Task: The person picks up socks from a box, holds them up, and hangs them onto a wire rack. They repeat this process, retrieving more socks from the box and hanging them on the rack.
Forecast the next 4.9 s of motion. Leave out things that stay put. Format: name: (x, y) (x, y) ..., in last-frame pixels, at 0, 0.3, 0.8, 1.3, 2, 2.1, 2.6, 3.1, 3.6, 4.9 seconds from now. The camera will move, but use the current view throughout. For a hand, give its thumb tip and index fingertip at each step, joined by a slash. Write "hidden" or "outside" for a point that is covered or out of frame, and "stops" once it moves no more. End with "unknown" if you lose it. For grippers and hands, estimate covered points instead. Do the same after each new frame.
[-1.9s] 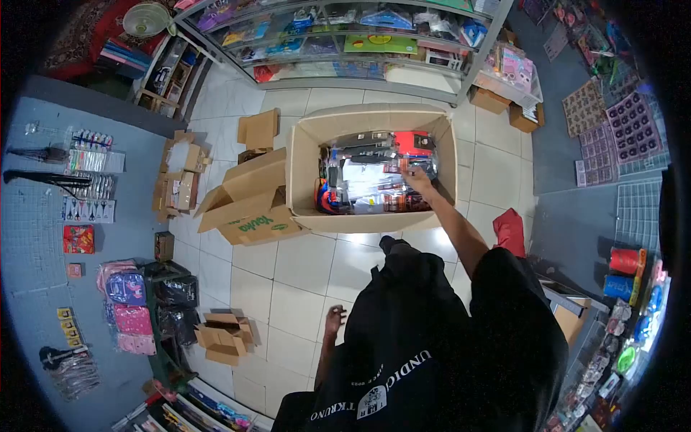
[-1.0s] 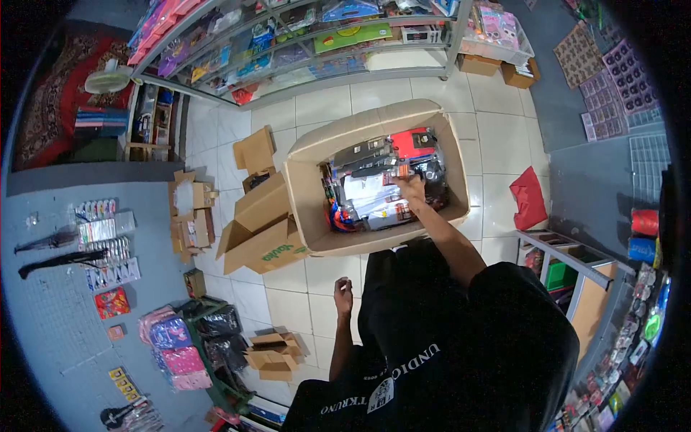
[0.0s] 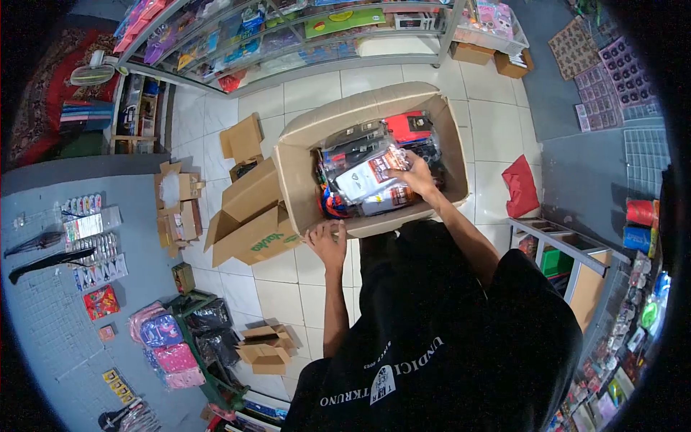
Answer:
white sock pack with orange label: (387, 199) (387, 199) (387, 199) (385, 201) (386, 201) (386, 201) (393, 189) (409, 170) (414, 167) (467, 204)
white sock pack with orange label: (370, 175) (358, 188) (338, 188) (338, 188) (338, 188) (338, 188) (338, 188) (338, 188) (343, 189) (379, 178)
left hand: (342, 224)/(335, 224) (339, 221)/(330, 217) (336, 212)/(331, 211) (337, 212)/(333, 214) (336, 213)/(331, 215) (336, 213)/(331, 215) (335, 213)/(330, 214) (335, 213)/(330, 215) (361, 185)/(351, 171) (371, 187)/(382, 178)
right hand: (388, 173)/(395, 157) (373, 178)/(381, 160) (405, 173)/(418, 165) (402, 198)/(414, 174) (400, 194)/(408, 173) (397, 195)/(402, 178) (399, 175)/(402, 168) (418, 155)/(423, 146) (426, 133)/(422, 125) (473, 186)/(461, 177)

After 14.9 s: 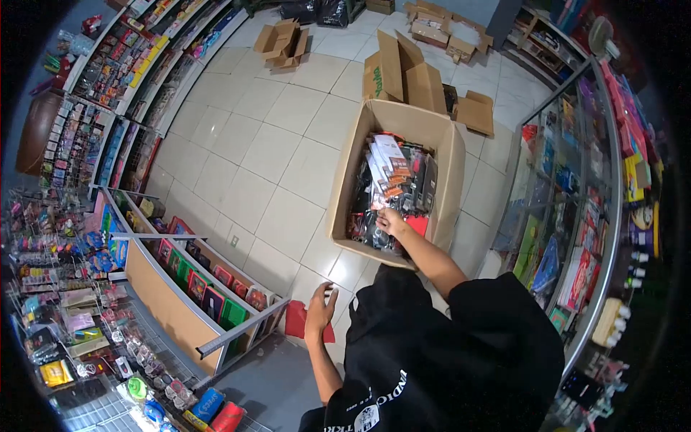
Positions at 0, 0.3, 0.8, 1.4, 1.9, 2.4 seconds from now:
white sock pack with orange label: (377, 186) (375, 189) (367, 200) (355, 222) (264, 353) (259, 417)
left hand: (336, 291)/(330, 283) (337, 305)/(332, 301) (338, 279)/(332, 275) (328, 280)/(308, 264) (283, 339)/(272, 333) (286, 400)/(275, 396)
right hand: (377, 209)/(378, 208) (380, 204)/(381, 205) (373, 212)/(376, 217) (358, 221)/(361, 211) (251, 320)/(251, 316) (234, 398)/(236, 394)

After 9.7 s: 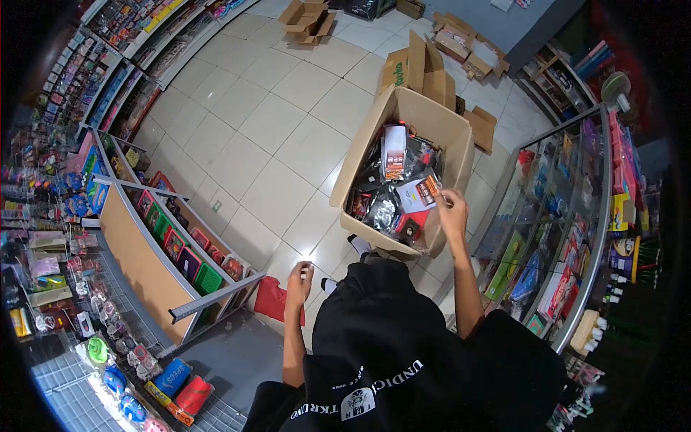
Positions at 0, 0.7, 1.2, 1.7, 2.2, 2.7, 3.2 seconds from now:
white sock pack with orange label: (419, 193) (342, 211) (263, 248) (218, 363) outside outside outside
left hand: (312, 267)/(310, 263) (342, 235)/(339, 219) (295, 268)/(280, 254) (213, 383)/(208, 376) outside/(227, 430) outside outside
right hand: (438, 194)/(443, 191) (361, 157)/(357, 152) (282, 239)/(265, 218) (230, 332)/(213, 342) (246, 417)/(224, 410) outside outside

